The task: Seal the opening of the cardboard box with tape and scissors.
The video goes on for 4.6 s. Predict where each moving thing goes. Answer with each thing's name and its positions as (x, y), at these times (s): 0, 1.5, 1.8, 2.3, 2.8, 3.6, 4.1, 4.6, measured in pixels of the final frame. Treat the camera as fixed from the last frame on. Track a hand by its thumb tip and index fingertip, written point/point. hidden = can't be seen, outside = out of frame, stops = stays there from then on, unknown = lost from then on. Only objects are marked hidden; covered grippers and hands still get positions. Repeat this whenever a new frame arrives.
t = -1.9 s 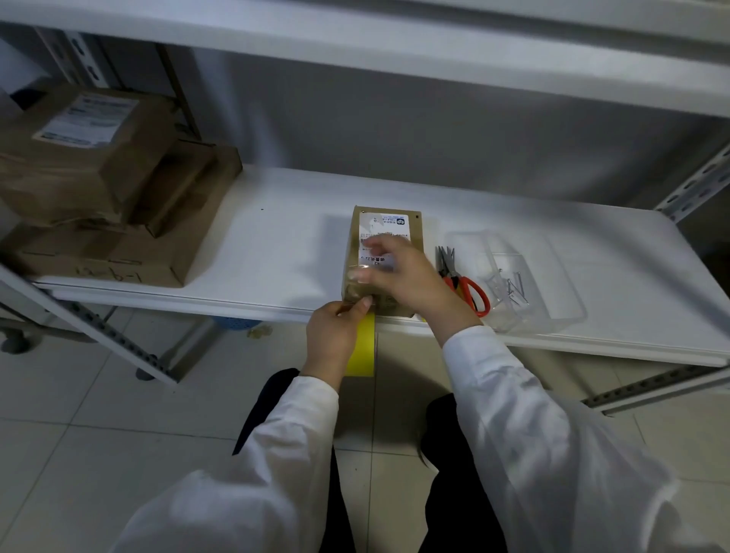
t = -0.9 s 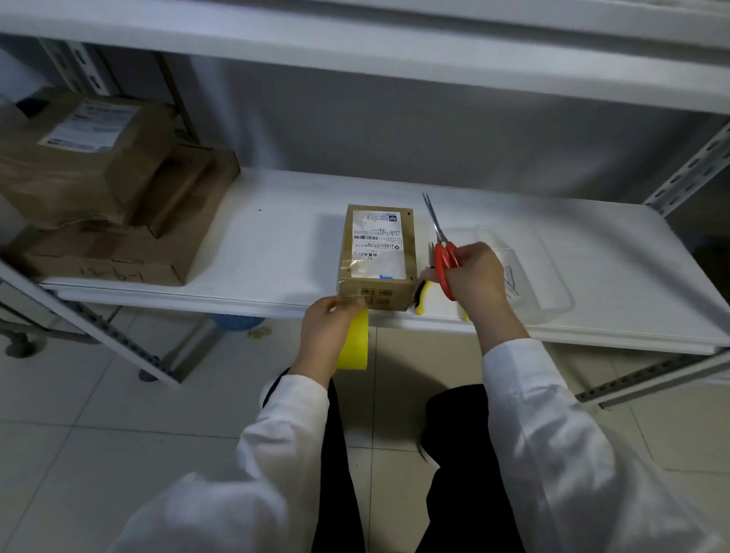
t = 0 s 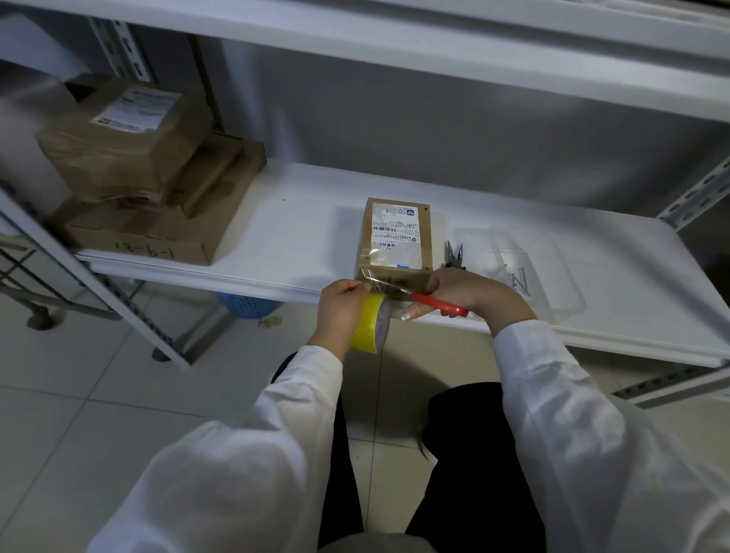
yellow tape roll: (370, 323) (349, 328) (337, 323) (337, 320) (346, 320) (350, 315) (373, 312) (384, 330)
red-handled scissors: (420, 298) (419, 298) (415, 236) (361, 250) (378, 250) (375, 245) (396, 254) (419, 244)
left hand: (367, 281)/(370, 285) (348, 290)/(354, 293) (329, 284)/(332, 292) (339, 276)/(331, 279) (348, 278)/(339, 279) (342, 280)/(346, 277) (385, 288)/(381, 271) (402, 283)/(396, 285)
right hand: (400, 310)/(413, 301) (400, 320)/(425, 301) (393, 245)/(426, 228) (368, 263)/(381, 246) (382, 266)/(393, 243) (375, 257)/(390, 240) (373, 266)/(400, 248) (397, 263)/(425, 237)

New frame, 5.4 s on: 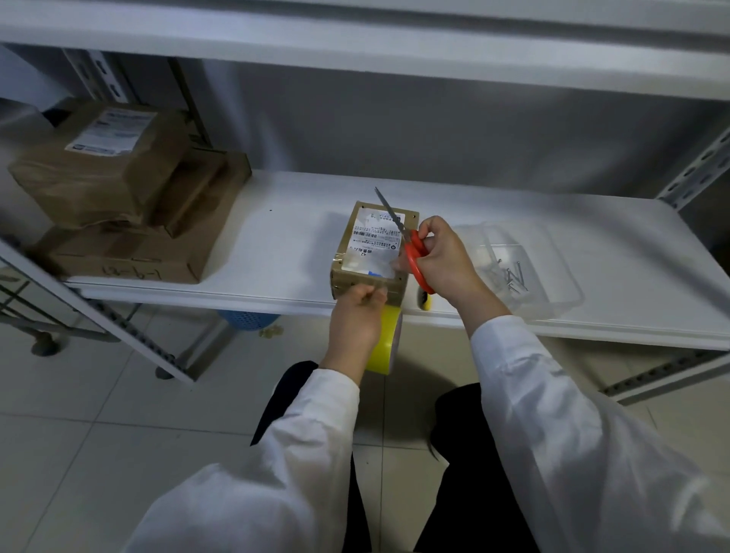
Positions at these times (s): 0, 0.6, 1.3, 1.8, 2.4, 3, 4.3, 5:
yellow tape roll: (384, 339) (387, 340) (386, 339) (386, 338) (378, 338) (369, 339) (362, 341) (358, 338)
red-handled scissors: (409, 242) (408, 248) (395, 241) (408, 255) (458, 250) (448, 301) (414, 316) (404, 308)
left hand: (382, 284)/(384, 294) (382, 286)/(381, 293) (382, 287)/(382, 294) (389, 289)/(385, 294) (404, 298)/(386, 299) (373, 294)/(374, 295) (369, 297)/(363, 293) (363, 298)/(359, 296)
right hand: (394, 263)/(420, 241) (396, 265)/(423, 245) (383, 251)/(407, 245) (396, 274)/(425, 256) (425, 250)/(463, 257) (420, 315)/(449, 305) (389, 327)/(410, 333) (383, 327)/(411, 318)

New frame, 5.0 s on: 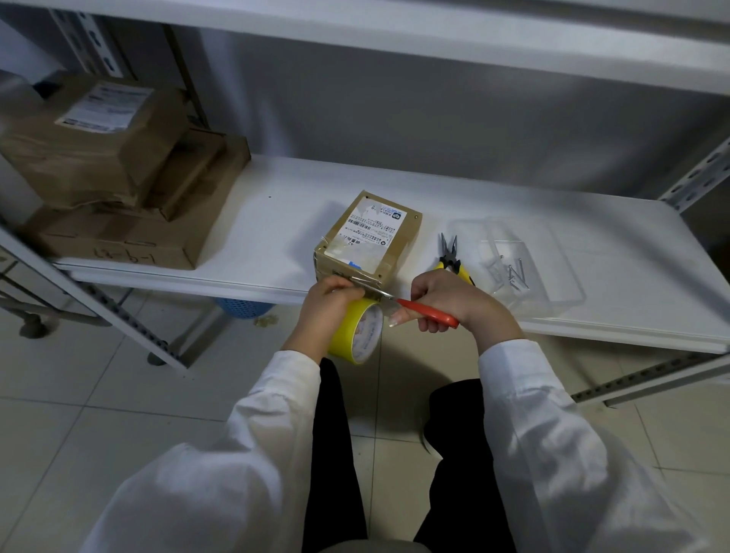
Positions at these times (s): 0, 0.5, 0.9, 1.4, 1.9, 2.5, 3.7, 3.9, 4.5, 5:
small cardboard box with white label: (367, 242) (367, 242) (367, 242) (366, 244) (367, 247) (374, 242) (367, 231) (366, 235) (353, 246) (354, 244)
yellow tape roll: (357, 331) (346, 336) (342, 337) (341, 342) (351, 339) (366, 341) (374, 310) (357, 299) (346, 303) (358, 311)
red-handled scissors: (405, 302) (410, 308) (389, 252) (376, 261) (396, 254) (427, 244) (440, 198) (438, 215) (423, 253) (443, 261)
left hand: (363, 290)/(360, 288) (352, 294)/(354, 291) (338, 295)/(339, 294) (340, 299)/(340, 298) (354, 296)/(351, 296) (379, 294)/(375, 297) (375, 267)/(375, 269) (357, 257)/(355, 260) (339, 259)/(337, 265) (350, 267)/(346, 271)
right hand: (383, 320)/(411, 312) (387, 330)/(419, 310) (365, 266)/(405, 238) (364, 274)/(385, 237) (375, 270)/(396, 229) (397, 257)/(433, 236) (411, 196)/(436, 195) (407, 212)/(431, 210) (391, 251)/(420, 249) (412, 250)/(417, 254)

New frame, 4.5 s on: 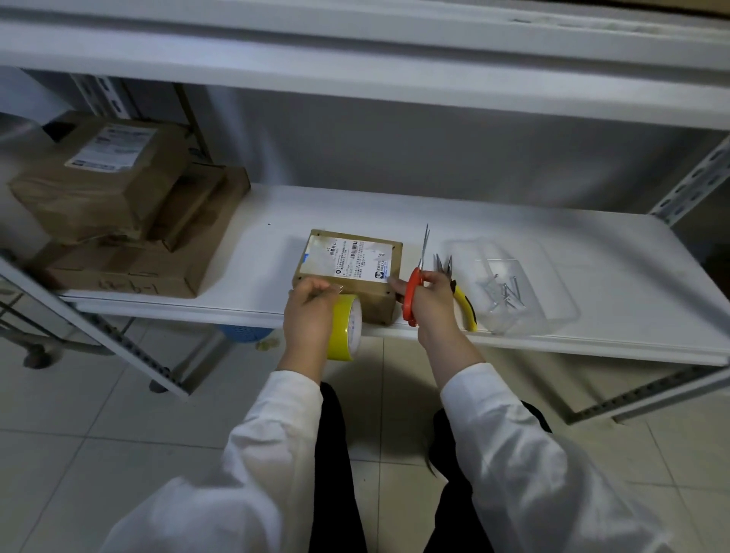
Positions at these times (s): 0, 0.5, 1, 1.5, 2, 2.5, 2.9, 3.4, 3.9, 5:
small cardboard box with white label: (349, 271) (350, 269) (350, 269) (366, 263) (373, 265) (360, 262) stops
yellow tape roll: (343, 327) (355, 335) (350, 334) (343, 332) (345, 349) (340, 344) (333, 342) (335, 342) (354, 347) (354, 341)
red-handled scissors: (417, 275) (438, 283) (438, 249) (434, 252) (419, 268) (405, 253) (354, 282) (353, 266) (365, 257) (355, 252)
left hand: (336, 284)/(333, 291) (346, 292)/(342, 296) (343, 293)/(339, 295) (336, 295)/(332, 294) (345, 313)/(345, 314) (331, 307)/(335, 306) (346, 317)/(334, 305) (352, 302)/(349, 296) (356, 306)/(359, 306) (332, 297)/(345, 304)
right hand: (386, 274)/(415, 271) (407, 273)/(412, 276) (411, 247)/(434, 246) (402, 255)/(434, 248) (391, 267)/(428, 262) (375, 265)/(400, 243) (336, 311)/(335, 278) (343, 278)/(337, 253) (350, 280)/(349, 247) (346, 271)/(345, 245)

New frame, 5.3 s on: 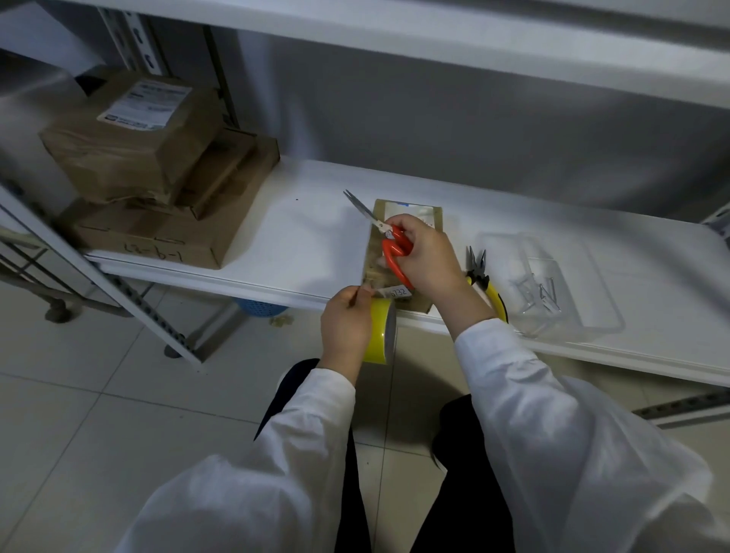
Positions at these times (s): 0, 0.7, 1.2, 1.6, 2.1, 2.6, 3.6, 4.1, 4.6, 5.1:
small cardboard box with white label: (395, 253) (395, 253) (395, 253) (395, 253) (408, 243) (394, 257) stops
yellow tape roll: (379, 331) (381, 329) (374, 330) (370, 331) (366, 349) (369, 351) (360, 351) (363, 351) (361, 350) (352, 358)
red-handled scissors: (390, 238) (393, 242) (376, 255) (376, 253) (378, 251) (396, 240) (420, 316) (407, 312) (406, 309) (416, 320)
left hand: (363, 280)/(373, 293) (381, 279)/(375, 292) (392, 294)/(380, 295) (377, 287)/(372, 294) (376, 302)/(374, 311) (368, 300)/(373, 309) (361, 303)/(372, 312) (363, 302)/(372, 311) (363, 300)/(372, 311) (355, 315)/(362, 322)
right hand: (378, 257)/(383, 225) (387, 260)/(390, 228) (380, 264)/(376, 240) (379, 262)/(377, 240) (376, 264)/(379, 235) (384, 253)/(411, 229) (397, 337)/(419, 329) (382, 332)/(413, 314) (384, 334)/(415, 308) (401, 355)/(418, 307)

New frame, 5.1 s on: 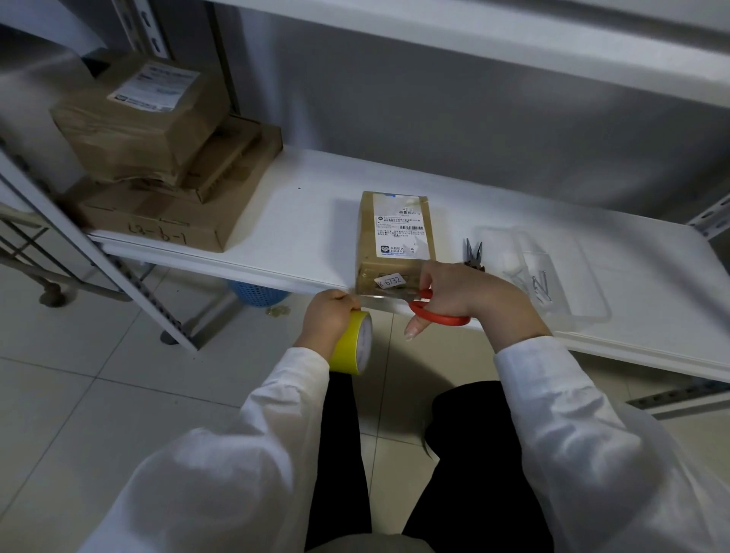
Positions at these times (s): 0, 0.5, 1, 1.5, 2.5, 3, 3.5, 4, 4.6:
yellow tape roll: (351, 341) (343, 341) (339, 336) (346, 331) (364, 321) (390, 324) (398, 332) (407, 330) (407, 327)
red-handled scissors: (415, 303) (397, 236) (387, 245) (386, 243) (439, 260) (427, 253) (432, 252) (450, 237) (436, 239)
left hand: (355, 300)/(362, 306) (375, 287)/(345, 307) (367, 281)/(339, 302) (355, 266)/(342, 294) (368, 265)/(372, 270) (391, 276)/(403, 277) (429, 291)/(418, 274) (429, 280)/(425, 288) (405, 277)/(418, 287)
right hand: (400, 336)/(417, 292) (385, 257)/(403, 217) (377, 272)/(392, 228) (382, 261)/(394, 225) (412, 255)/(436, 252) (397, 276)/(410, 246) (415, 270)/(425, 243) (425, 260)/(442, 232) (412, 259)/(429, 232)

